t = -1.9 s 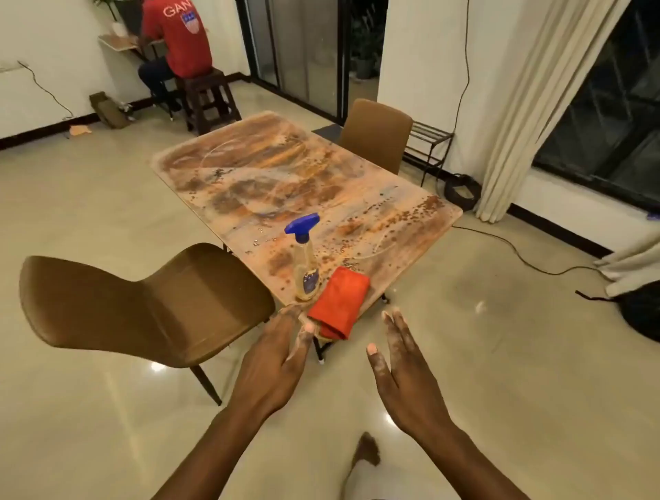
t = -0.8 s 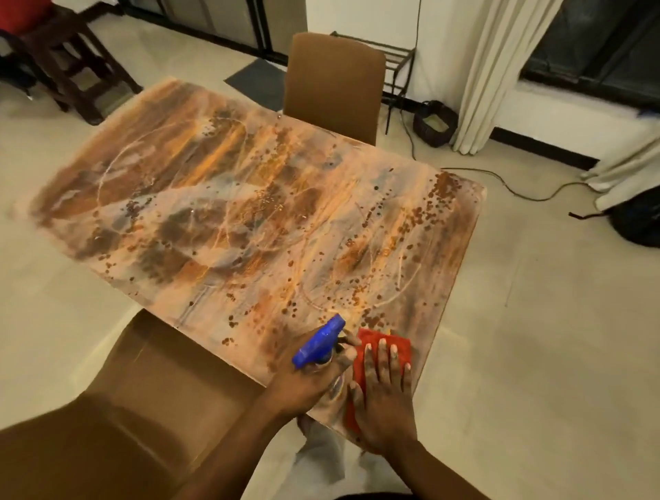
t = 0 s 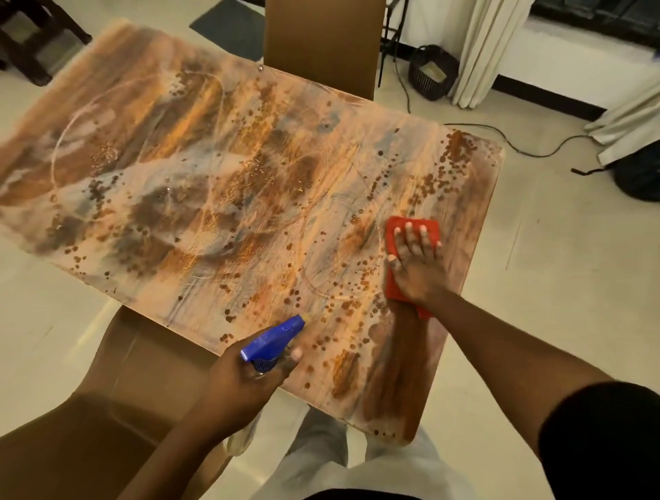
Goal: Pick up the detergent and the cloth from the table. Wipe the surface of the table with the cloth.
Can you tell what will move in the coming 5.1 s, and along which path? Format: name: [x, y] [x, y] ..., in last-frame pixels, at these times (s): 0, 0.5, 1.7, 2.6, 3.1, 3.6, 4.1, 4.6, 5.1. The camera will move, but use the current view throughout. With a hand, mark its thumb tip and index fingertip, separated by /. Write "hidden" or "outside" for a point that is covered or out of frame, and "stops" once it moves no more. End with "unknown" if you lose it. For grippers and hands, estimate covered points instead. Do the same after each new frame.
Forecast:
spray bottle with blue nozzle: [258, 383] [232, 398] [211, 416] [227, 408] [244, 377] [303, 282] [334, 247] [340, 239] [320, 243]
red cloth: [414, 263] [389, 364] [415, 279] [389, 312] [399, 381] [429, 224] [456, 221] [395, 179] [461, 205]
left hand: [296, 352]/[288, 344] [264, 353]/[261, 354] [241, 375]/[236, 378] [265, 362]/[253, 372] [280, 326]/[264, 350] [343, 217]/[324, 229] [366, 186]/[354, 196] [366, 180]/[364, 184] [350, 178]/[335, 194]
right hand: [390, 255]/[401, 228] [389, 376]/[377, 344] [393, 272]/[405, 244] [361, 308]/[372, 276] [397, 394]/[385, 359] [407, 219]/[419, 193] [445, 228]/[438, 204] [373, 186]/[374, 157] [446, 213]/[440, 192]

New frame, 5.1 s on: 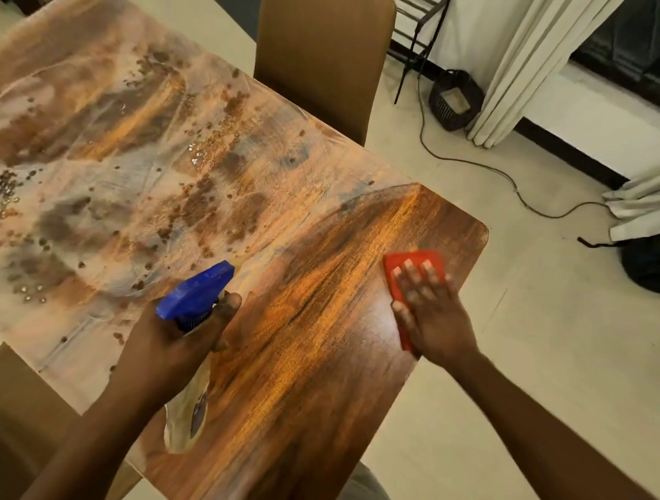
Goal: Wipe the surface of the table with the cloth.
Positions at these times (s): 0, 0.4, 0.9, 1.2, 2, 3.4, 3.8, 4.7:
spray bottle with blue nozzle: [192, 356] [154, 393] [131, 392] [114, 397] [124, 394] outside outside outside
red cloth: [420, 297] [397, 203] [253, 391] [387, 275] [233, 315] [207, 458] [237, 307] [293, 399]
left hand: [229, 297]/[225, 296] [196, 333]/[197, 332] [170, 315]/[169, 335] [154, 313]/[161, 325] [163, 323]/[164, 340] outside outside outside
right hand: [399, 305]/[401, 274] [373, 197]/[386, 172] [230, 426]/[208, 393] [366, 281]/[370, 246] [200, 350]/[183, 319] [191, 477]/[192, 429] [210, 298]/[231, 266] [271, 395]/[304, 360]

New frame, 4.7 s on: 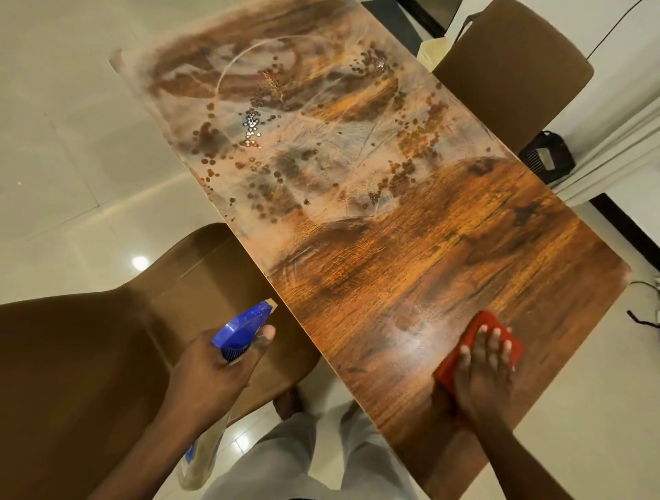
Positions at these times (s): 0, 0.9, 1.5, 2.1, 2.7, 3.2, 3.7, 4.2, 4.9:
spray bottle with blue nozzle: [220, 392] [299, 390] [338, 282] [334, 195] [381, 166] [356, 149] [368, 154] [353, 159] [329, 166]
red cloth: [478, 358] [401, 373] [530, 297] [326, 233] [539, 238] [434, 138] [412, 244] [477, 137] [340, 252]
left hand: [264, 333]/[249, 352] [337, 321]/[316, 329] [375, 220]/[352, 251] [364, 158]/[360, 166] [416, 140]/[410, 142] [387, 125]/[387, 112] [404, 125]/[401, 123] unknown
right hand: [464, 349]/[483, 331] [385, 375]/[378, 339] [520, 277]/[532, 267] [295, 240]/[291, 222] [524, 231]/[539, 219] [416, 130]/[428, 113] [396, 250]/[392, 225] [464, 123]/[477, 114] [324, 266]/[312, 240]

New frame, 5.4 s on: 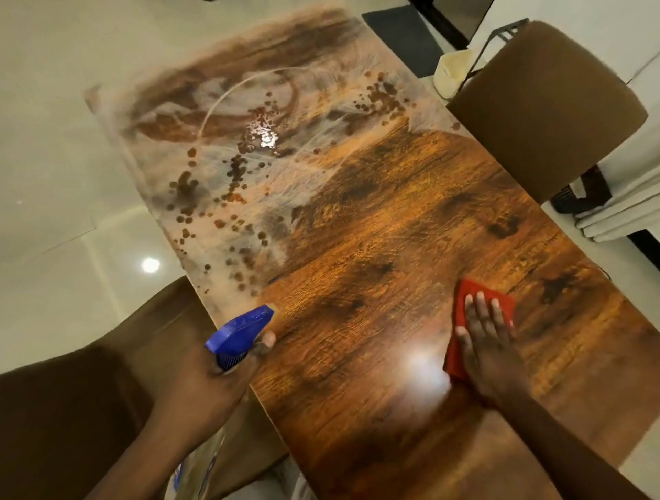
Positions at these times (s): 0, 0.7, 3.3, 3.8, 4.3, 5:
spray bottle with blue nozzle: [211, 408] [144, 498] hidden outside outside [14, 42]
red cloth: [481, 330] [248, 315] hidden outside outside [266, 304]
left hand: [267, 341]/[264, 336] [195, 404]/[187, 420] unknown
right hand: [461, 331]/[469, 302] [224, 329]/[216, 292] unknown

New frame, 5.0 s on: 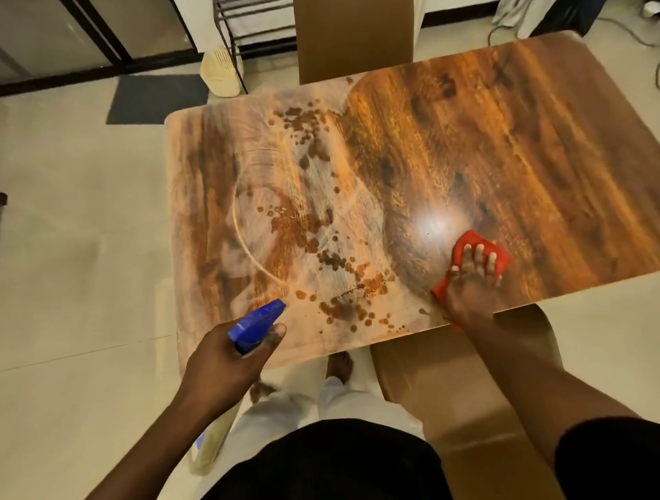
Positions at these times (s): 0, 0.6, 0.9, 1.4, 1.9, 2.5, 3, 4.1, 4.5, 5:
spray bottle with blue nozzle: [229, 386] [201, 379] [205, 385] [185, 368] [202, 350] [189, 360] [188, 369] [73, 461] [45, 452] [45, 420]
red cloth: [471, 272] [335, 328] [484, 283] [305, 284] [404, 261] [268, 284] [418, 251] [353, 242] [200, 279] [277, 322]
left hand: [278, 322]/[263, 332] [256, 322]/[241, 350] [263, 324]/[256, 341] [225, 299]/[221, 309] [237, 285]/[231, 311] [219, 290]/[212, 319] [224, 298]/[216, 333] [99, 374]/[111, 412] [76, 365]/[86, 399] [68, 345]/[83, 378]
right hand: [459, 270]/[475, 249] [335, 352]/[319, 322] [467, 283]/[480, 262] [284, 297]/[282, 266] [393, 267]/[391, 238] [249, 305]/[240, 275] [404, 256]/[409, 229] [334, 236]/[346, 214] [177, 297]/[171, 269] [269, 335]/[264, 303]

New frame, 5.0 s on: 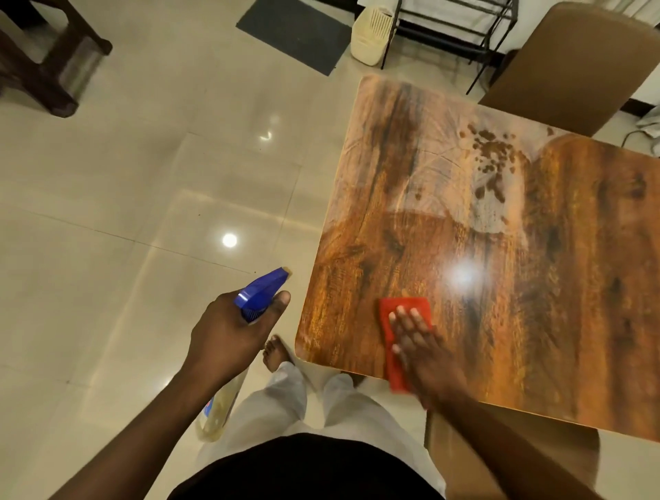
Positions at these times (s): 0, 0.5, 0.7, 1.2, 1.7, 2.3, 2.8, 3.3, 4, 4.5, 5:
spray bottle with blue nozzle: [234, 355] [216, 348] [224, 341] [297, 306] [413, 229] [413, 203] [430, 205] [414, 204] [436, 199] [429, 178] [469, 155]
red cloth: [409, 340] [346, 253] [314, 327] [502, 313] [564, 256] [384, 241] [597, 289] [423, 177] [581, 236] [419, 165] [534, 240]
left hand: [283, 292]/[262, 323] [269, 287]/[251, 313] [277, 280]/[259, 308] [352, 251]/[326, 276] [458, 178]/[425, 201] [455, 155]/[420, 181] [473, 168]/[446, 187] [455, 156]/[423, 169] [476, 160]/[451, 175] [467, 131]/[441, 144] [499, 118]/[490, 126]
right hand: [398, 348]/[400, 314] [323, 258]/[327, 225] [287, 348]/[276, 312] [490, 304]/[506, 285] [552, 237]/[570, 232] [365, 256]/[356, 230] [590, 271]/[606, 271] [404, 177]/[412, 153] [573, 219]/[591, 213] [404, 172]/[402, 152] [520, 244]/[525, 223]

